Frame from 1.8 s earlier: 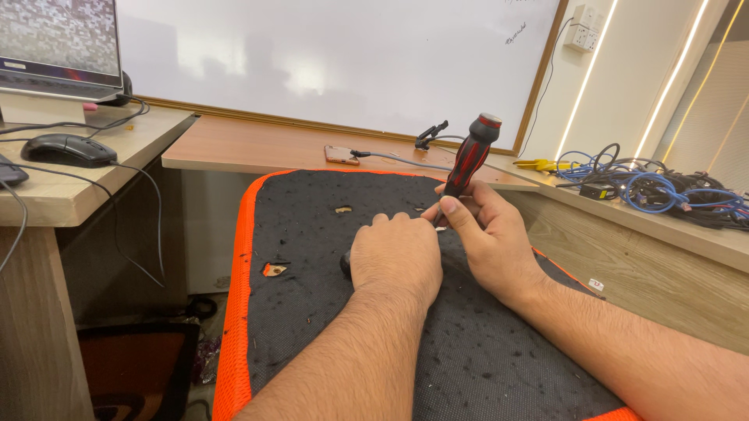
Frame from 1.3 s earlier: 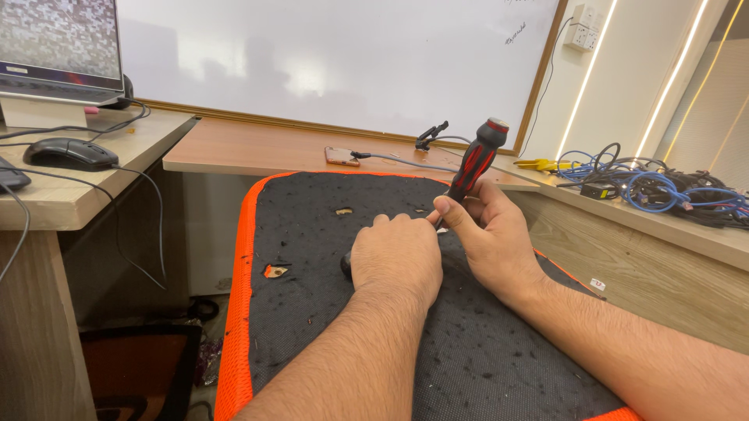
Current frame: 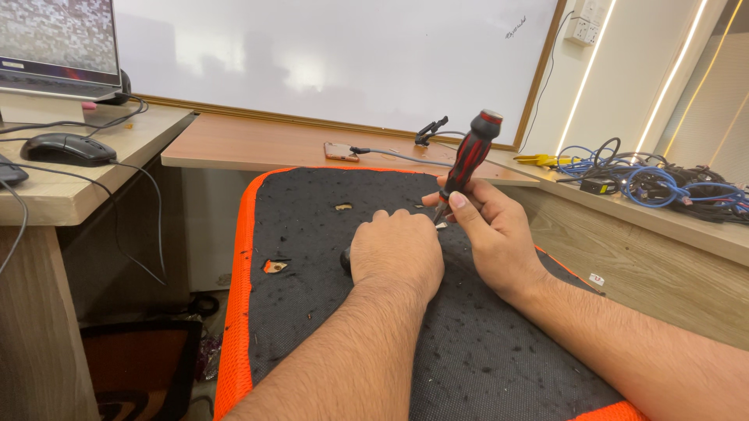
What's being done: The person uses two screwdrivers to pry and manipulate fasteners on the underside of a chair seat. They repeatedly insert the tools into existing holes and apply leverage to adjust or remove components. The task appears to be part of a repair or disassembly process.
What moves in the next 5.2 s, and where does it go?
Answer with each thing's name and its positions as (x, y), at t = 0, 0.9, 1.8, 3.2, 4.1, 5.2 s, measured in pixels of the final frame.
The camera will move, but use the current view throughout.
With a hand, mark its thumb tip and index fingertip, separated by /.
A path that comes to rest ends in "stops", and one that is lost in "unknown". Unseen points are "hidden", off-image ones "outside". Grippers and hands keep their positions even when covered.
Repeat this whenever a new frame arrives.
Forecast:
right hand: (454, 197)/(441, 186) (438, 205)/(446, 199) (451, 195)/(437, 175) (460, 196)/(435, 191) (441, 203)/(449, 194) (450, 201)/(441, 192)

